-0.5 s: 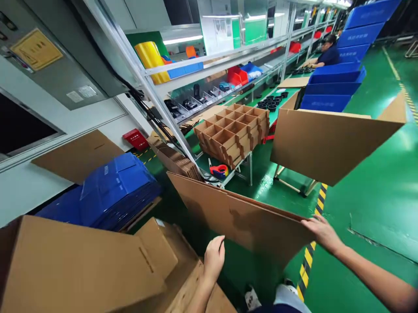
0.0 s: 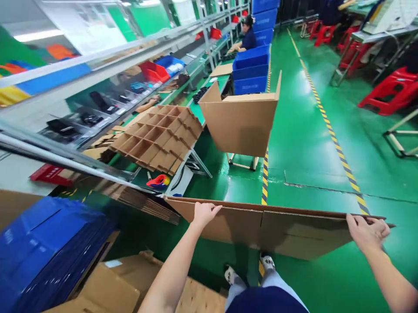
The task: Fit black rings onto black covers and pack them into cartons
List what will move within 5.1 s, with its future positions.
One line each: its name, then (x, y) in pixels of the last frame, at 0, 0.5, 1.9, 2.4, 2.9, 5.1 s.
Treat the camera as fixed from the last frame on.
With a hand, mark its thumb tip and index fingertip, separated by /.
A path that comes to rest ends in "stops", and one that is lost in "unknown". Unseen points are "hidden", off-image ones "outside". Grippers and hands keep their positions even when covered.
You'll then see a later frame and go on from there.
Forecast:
brown cardboard carton: (274, 228) (278, 242) (244, 230) (235, 222) (234, 221) (211, 231)
blue and red tape dispenser: (159, 182) (159, 182) (159, 182) (159, 182) (159, 182) (207, 248)
left hand: (220, 206)/(216, 208) (224, 223)/(215, 222) (230, 240)/(215, 230) (229, 249)/(230, 244) (230, 250)/(232, 244) (219, 249)/(221, 244)

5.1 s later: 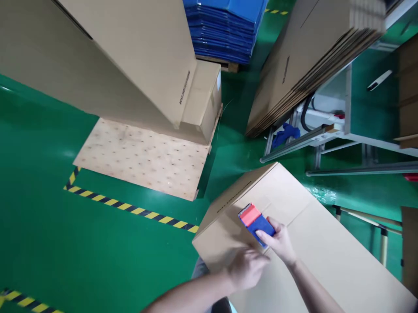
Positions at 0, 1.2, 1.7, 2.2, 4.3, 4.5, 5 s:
brown cardboard carton: (294, 248) (298, 252) (313, 273) (274, 256) hidden outside outside
blue and red tape dispenser: (257, 224) (265, 234) (273, 239) outside outside outside outside
left hand: (259, 252)/(263, 249) (236, 191)/(236, 185) (246, 191)/(242, 196) (249, 189)/(240, 182) unknown
right hand: (257, 231)/(267, 235) (263, 237)/(271, 246) (265, 238)/(272, 245) outside outside outside outside

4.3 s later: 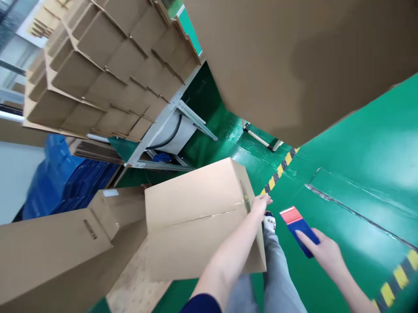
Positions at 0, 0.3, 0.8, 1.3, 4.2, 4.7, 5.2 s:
brown cardboard carton: hidden (193, 225) (193, 225) (200, 215) (198, 235) (198, 235) (201, 224)
blue and red tape dispenser: (299, 230) (269, 229) (249, 225) (249, 226) hidden hidden outside
right hand: (296, 232)/(299, 237) (265, 234)/(270, 237) (243, 224)/(248, 231) (244, 225)/(249, 230) unknown

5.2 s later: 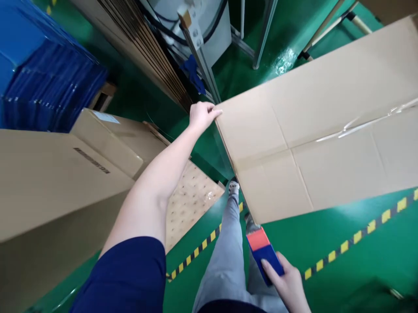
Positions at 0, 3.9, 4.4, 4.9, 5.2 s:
brown cardboard carton: (320, 135) (317, 138) (326, 144) (311, 133) (343, 126)
blue and red tape dispenser: (263, 252) outside stops
left hand: (220, 112)/(215, 117) (252, 212)/(247, 205) unknown
right hand: (262, 263)/(264, 262) (237, 181)/(231, 160) (245, 205)/(232, 192) (357, 174)/(344, 169) outside

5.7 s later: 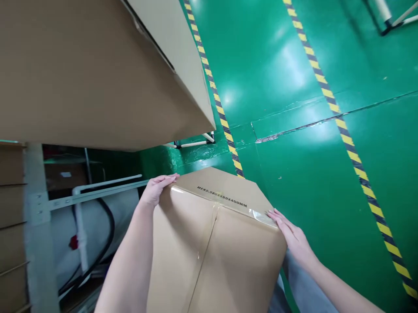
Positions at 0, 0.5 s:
left hand: (177, 178)/(176, 182) (170, 183)/(176, 174)
right hand: (279, 222)/(269, 216) (247, 204)/(245, 196)

